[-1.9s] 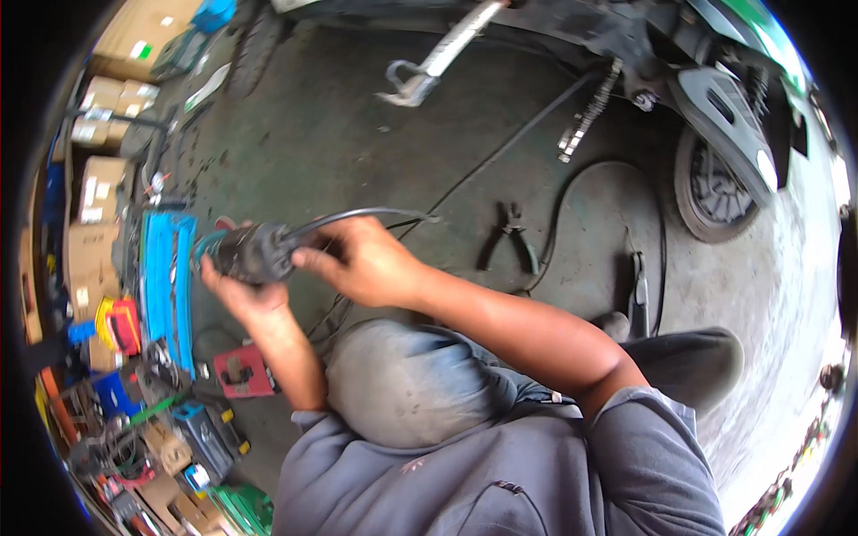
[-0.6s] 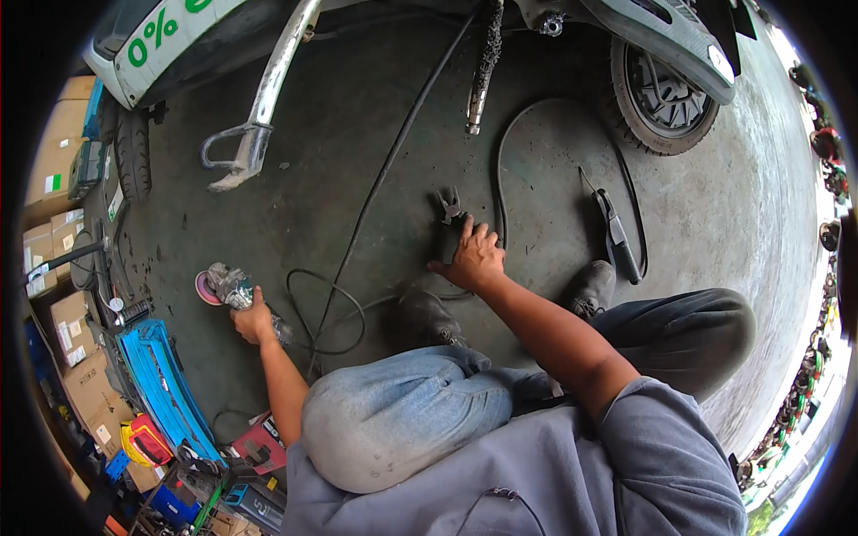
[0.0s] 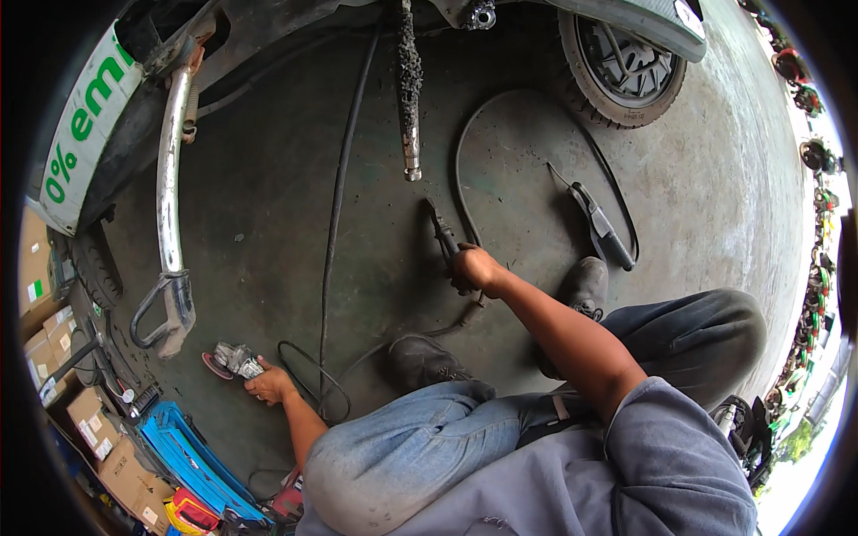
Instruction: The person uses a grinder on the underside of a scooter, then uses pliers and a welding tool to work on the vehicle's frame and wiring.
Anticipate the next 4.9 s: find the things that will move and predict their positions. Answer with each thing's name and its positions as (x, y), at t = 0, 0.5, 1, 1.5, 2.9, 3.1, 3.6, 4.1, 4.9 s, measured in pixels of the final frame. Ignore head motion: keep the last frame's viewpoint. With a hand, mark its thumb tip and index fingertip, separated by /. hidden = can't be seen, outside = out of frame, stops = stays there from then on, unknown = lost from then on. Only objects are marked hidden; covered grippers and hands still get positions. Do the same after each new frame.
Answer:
green-handled combination pliers: (448, 245) (636, 154) (656, 226) (489, 133) (570, 102) (698, 203) (496, 106) (474, 112) (593, 108)
left hand: (260, 355)/(250, 383) (270, 369)/(250, 378) stops
right hand: (454, 264)/(452, 256) (542, 122)/(550, 102) (545, 111)/(545, 93) (492, 123)/(471, 119) (528, 127)/(526, 111) (605, 137)/(630, 100) (491, 144)/(495, 141) (501, 128)/(463, 116) (540, 123)/(560, 91)

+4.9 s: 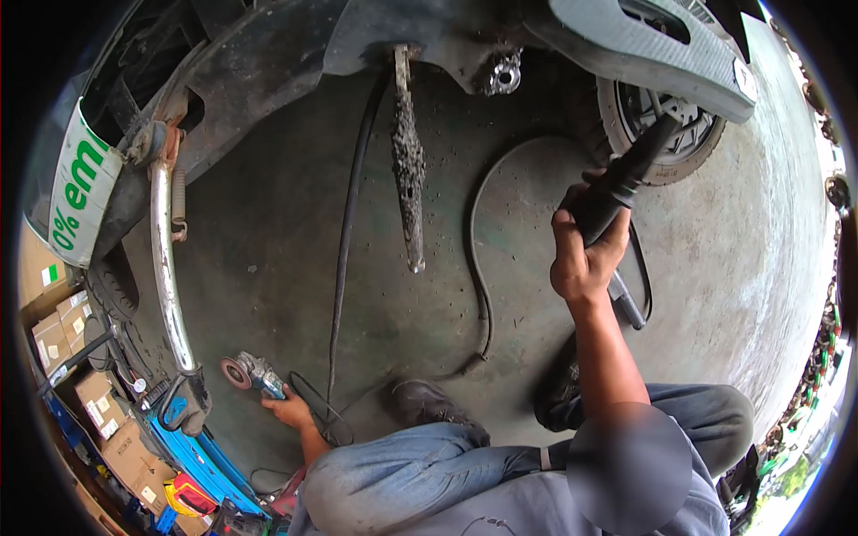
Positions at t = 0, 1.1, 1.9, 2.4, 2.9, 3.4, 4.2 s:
green-handled combination pliers: (623, 177) (525, 160) (513, 163) (526, 153) (515, 150) (542, 172) (514, 253)
right hand: (561, 211)/(589, 170) (551, 205)/(502, 190) (500, 215)/(504, 184) (536, 205)/(501, 198) (532, 204)/(489, 190) (533, 245)/(507, 208) (509, 279)/(532, 264)

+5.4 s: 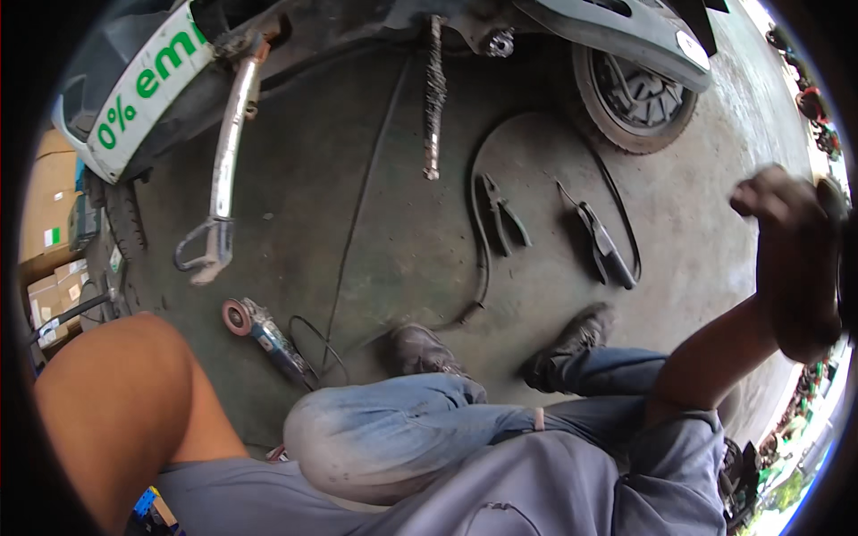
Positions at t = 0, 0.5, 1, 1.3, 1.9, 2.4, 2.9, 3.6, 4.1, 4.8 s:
welding electrode holder with lead: (605, 245) (594, 251) (544, 220) (502, 194) (628, 233) (626, 210) (508, 162) (518, 165) (522, 164) (570, 175)
right hand: (795, 383)/(783, 290) (606, 269)/(612, 253) (570, 242)/(563, 212) (539, 211)/(508, 204) (663, 261)/(634, 221) (660, 247)/(636, 207) (537, 192)/(513, 167) (541, 194)/(521, 162) (543, 195)/(524, 158) (569, 212)/(556, 177)

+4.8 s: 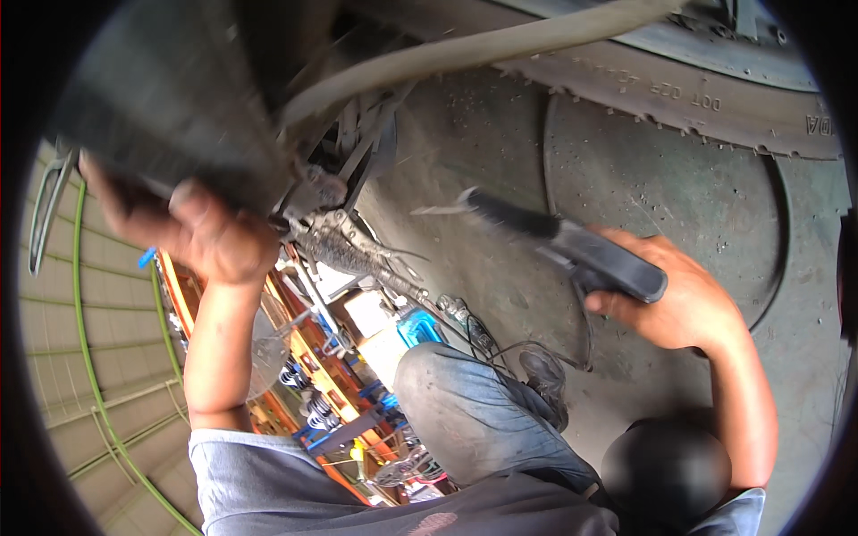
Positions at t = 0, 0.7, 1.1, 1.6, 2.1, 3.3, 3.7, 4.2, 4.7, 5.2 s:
welding electrode holder with lead: (570, 251) (663, 314) (704, 347) stops
spatter-covered locking pliers: (354, 255) (354, 255) (364, 248) (391, 219) (402, 211) (425, 158) (392, 211) (398, 186) (403, 179) (464, 263)
black ground cable with bare copper tip: (409, 277) (409, 277) (409, 277) (526, 251) (542, 229) (547, 244) (538, 210) stops
left hand: (184, 185)/(94, 153) (413, 459)/(393, 440) (410, 374)/(411, 363) (493, 338)/(488, 322) (493, 322)/(492, 309) (481, 359)/(483, 351) (445, 263)/(454, 247) (452, 224)/(456, 227) (449, 221)/(450, 224) (468, 295)/(470, 305)
right hand: (603, 298)/(582, 232) (757, 368)/(760, 332) (463, 239)/(492, 207) (474, 213)/(484, 178) (480, 212)/(492, 186) (485, 172)/(485, 159) (461, 226)/(473, 188) (460, 227)/(464, 207) (456, 222)/(464, 205) (568, 235)/(564, 222)

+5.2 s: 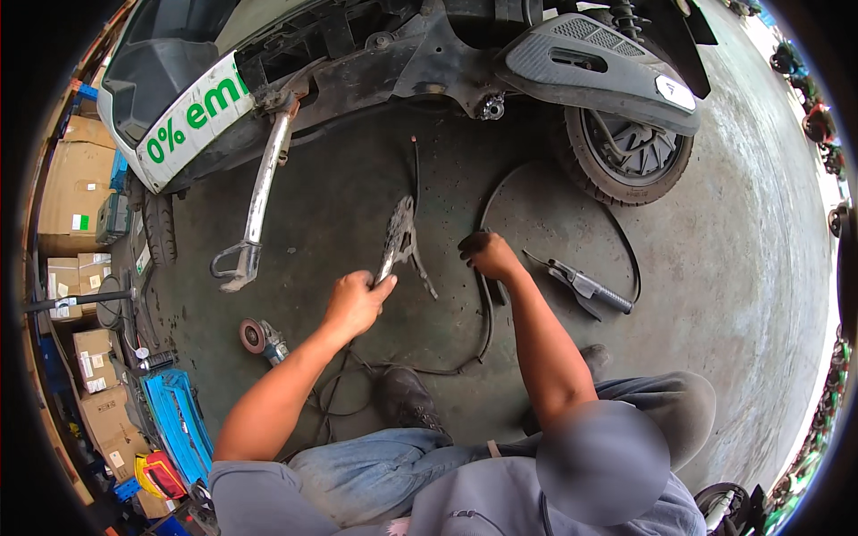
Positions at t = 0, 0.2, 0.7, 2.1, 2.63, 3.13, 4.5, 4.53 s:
green-handled combination pliers: (496, 287) (496, 287) (493, 260) (504, 164) (499, 175) (575, 188) (342, 278) (348, 286)
spatter-covered locking pliers: (401, 245) (328, 364) (332, 402) (332, 402) (332, 402) (332, 402) hidden hidden
left hand: (393, 278)/(374, 299) (322, 378)/(312, 396) (228, 454)/(219, 434) (322, 422)/(290, 392) (319, 419)/(288, 390) (318, 420)/(288, 391) (336, 402)/(293, 375) (335, 402)/(292, 376)
right hand: (468, 254)/(461, 247) (490, 169)/(484, 163) (494, 283)/(513, 255) (510, 171)/(484, 164) (483, 213)/(480, 201) (489, 193)/(526, 163) (368, 305)/(361, 290) (370, 308)/(364, 294)

